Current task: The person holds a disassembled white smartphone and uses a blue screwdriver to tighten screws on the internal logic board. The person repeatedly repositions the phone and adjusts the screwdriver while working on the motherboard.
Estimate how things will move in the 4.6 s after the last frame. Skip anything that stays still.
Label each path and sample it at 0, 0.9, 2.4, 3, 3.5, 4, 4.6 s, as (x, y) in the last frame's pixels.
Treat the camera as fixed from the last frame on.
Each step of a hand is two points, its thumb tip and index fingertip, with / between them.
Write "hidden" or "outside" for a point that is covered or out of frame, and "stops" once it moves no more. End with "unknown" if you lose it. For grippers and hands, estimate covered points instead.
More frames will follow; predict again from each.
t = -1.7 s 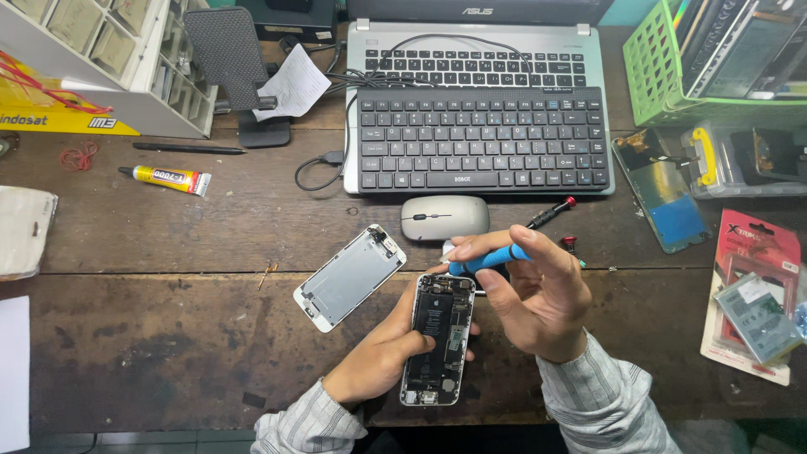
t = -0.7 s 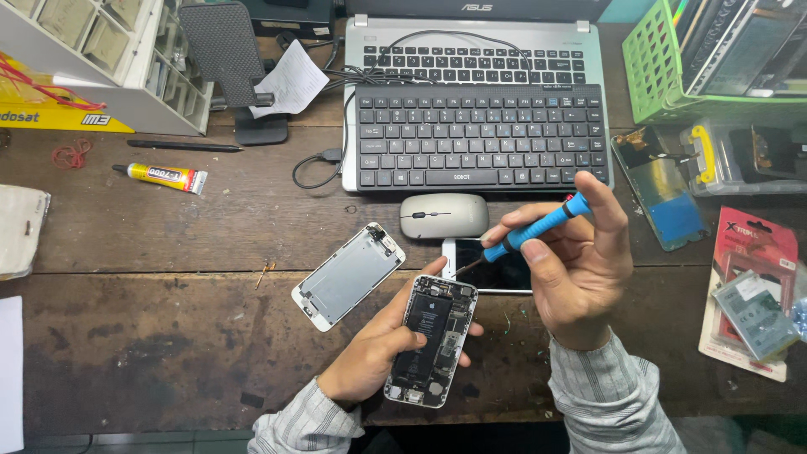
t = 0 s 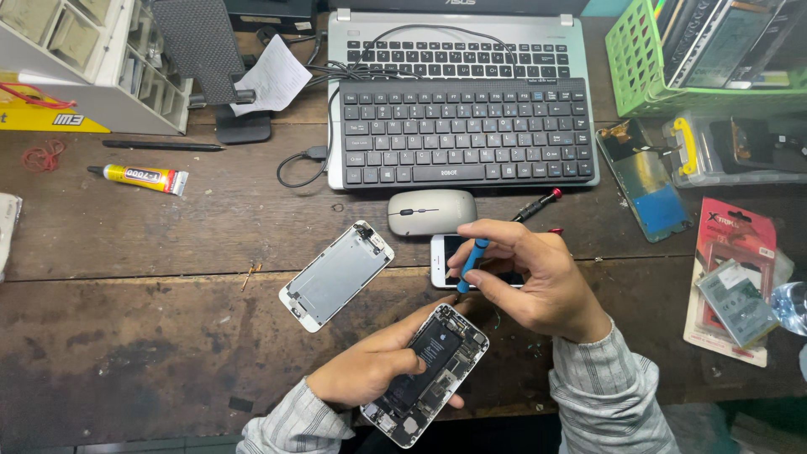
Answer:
opened white smartphone with exposed battery: (426, 375) (434, 338) stops
blue screwdriver: (470, 267) (489, 264) (456, 277) (467, 271) stops
left hand: (424, 374)/(464, 301) (426, 331)/(442, 281) stops
right hand: (468, 276)/(462, 231) (483, 277)/(521, 242) (466, 298)/(472, 268) (477, 282)/(484, 254) (478, 271)/(484, 252) (481, 277)/(488, 247) (479, 271)/(483, 251)

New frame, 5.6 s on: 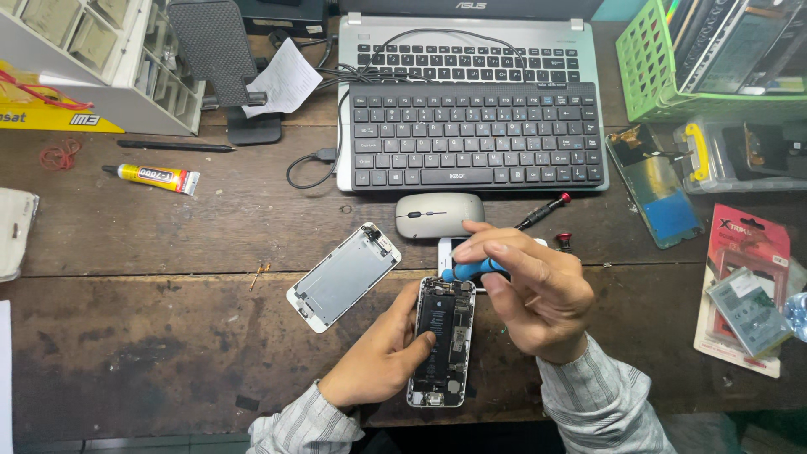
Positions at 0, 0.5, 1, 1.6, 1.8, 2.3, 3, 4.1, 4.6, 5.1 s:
blue screwdriver: (474, 269) (474, 266) (473, 267) (473, 264) (471, 265) (483, 258) (458, 281) (471, 267) stops
right hand: (490, 277)/(490, 248) (490, 265)/(490, 242) (484, 268)/(487, 251) (492, 273)/(488, 239) (476, 277)/(485, 242) (486, 271)/(507, 225) (476, 288)/(472, 276) (489, 269)/(484, 245) (482, 270)/(482, 248) (480, 274)/(482, 252)

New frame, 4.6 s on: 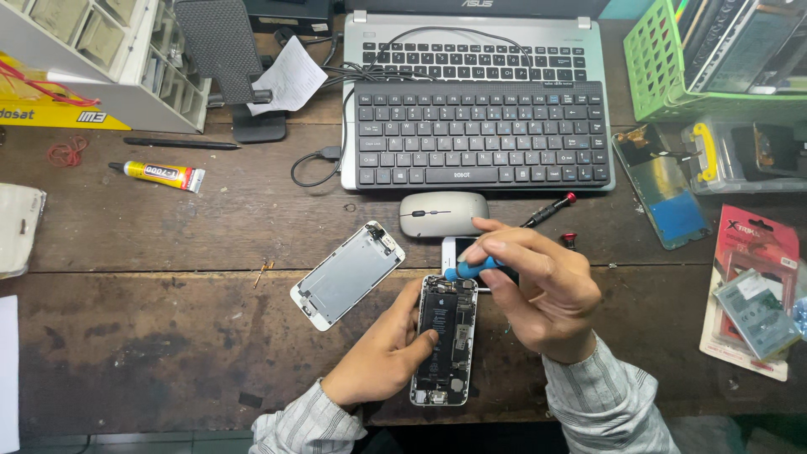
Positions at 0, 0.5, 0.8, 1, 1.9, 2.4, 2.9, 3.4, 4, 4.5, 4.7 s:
opened white smartphone with exposed battery: (444, 340) (444, 341) (446, 342) (446, 342) (445, 342) (443, 339) (438, 333) (447, 371) (448, 363) stops
blue screwdriver: (475, 269) (476, 269) (477, 267) (476, 269) (477, 264) (479, 259) (531, 234) (505, 240) (482, 262) (499, 250) (505, 245)
left hand: (438, 332)/(451, 282) (439, 332)/(450, 282) (438, 334)/(451, 284) (439, 333)/(452, 282) (439, 333)/(450, 283) (438, 331)/(449, 279) (429, 327)/(436, 277) (445, 363)/(454, 278) (450, 353)/(468, 330) (444, 355)/(468, 333) (443, 355)/(465, 338)
right hand: (488, 270)/(489, 247) (485, 274)/(488, 251) (491, 278)/(492, 247) (488, 276)/(488, 251) (490, 272)/(491, 238) (487, 267)/(497, 230) (543, 234)/(586, 173) (501, 239)/(521, 191) (476, 262)/(484, 218) (496, 247)/(509, 204) (502, 241)/(519, 198)

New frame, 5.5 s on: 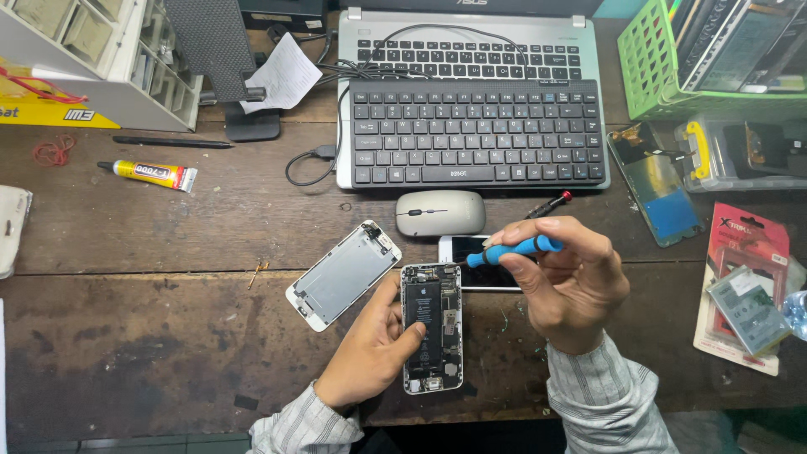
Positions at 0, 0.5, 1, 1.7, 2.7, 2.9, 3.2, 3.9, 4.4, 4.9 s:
blue screwdriver: (509, 251) (501, 254) (503, 258) (490, 264) stops
right hand: (505, 259)/(545, 228) (498, 262)/(533, 236) (503, 267)/(537, 243) (492, 271)/(520, 252) (510, 270)/(512, 247) (500, 273)/(512, 247) (504, 263)/(507, 242) (503, 259)/(508, 238) (499, 261)/(503, 244) (489, 272)/(497, 244)

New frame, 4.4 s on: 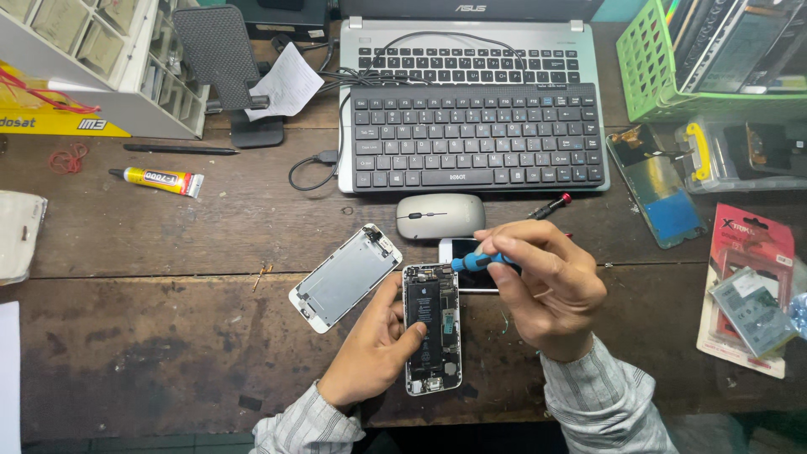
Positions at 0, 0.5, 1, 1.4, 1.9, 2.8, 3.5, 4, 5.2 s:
opened white smartphone with exposed battery: (432, 329) (433, 330) (432, 330) (432, 330) (432, 330) (428, 325) (439, 366) (438, 344) (428, 310)
blue screwdriver: (482, 260) (480, 262) (484, 253) (481, 254) (483, 252) (512, 236) (466, 264) (506, 233) (482, 267)
left hand: (427, 321)/(432, 282) (428, 321)/(433, 282) (428, 321)/(433, 282) (428, 322)/(433, 283) (427, 323)/(432, 289) (422, 319)/(424, 277) (441, 358)/(463, 322) (438, 335)/(452, 300) (421, 310)/(419, 264)
right hand: (495, 262)/(497, 245) (484, 273)/(491, 245) (499, 257)/(502, 224) (488, 264)/(497, 232) (500, 257)/(500, 219) (517, 241)/(550, 187) (462, 267)/(464, 225) (508, 233)/(529, 186) (479, 279)/(516, 272)

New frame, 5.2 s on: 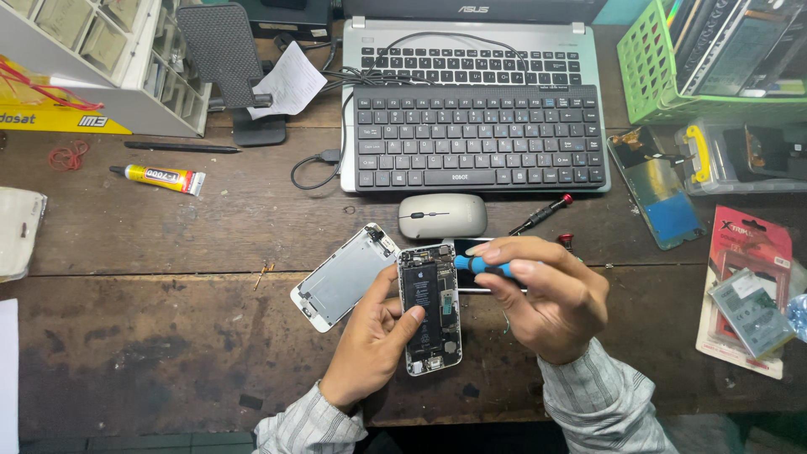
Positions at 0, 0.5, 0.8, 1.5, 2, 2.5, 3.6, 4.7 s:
right hand: (483, 278)/(520, 271) (506, 269)/(524, 254) (496, 284)/(520, 262) (498, 279)/(509, 272) (510, 267)/(515, 254) (505, 274)/(521, 252) (506, 270)/(518, 245) (502, 263)/(512, 244)

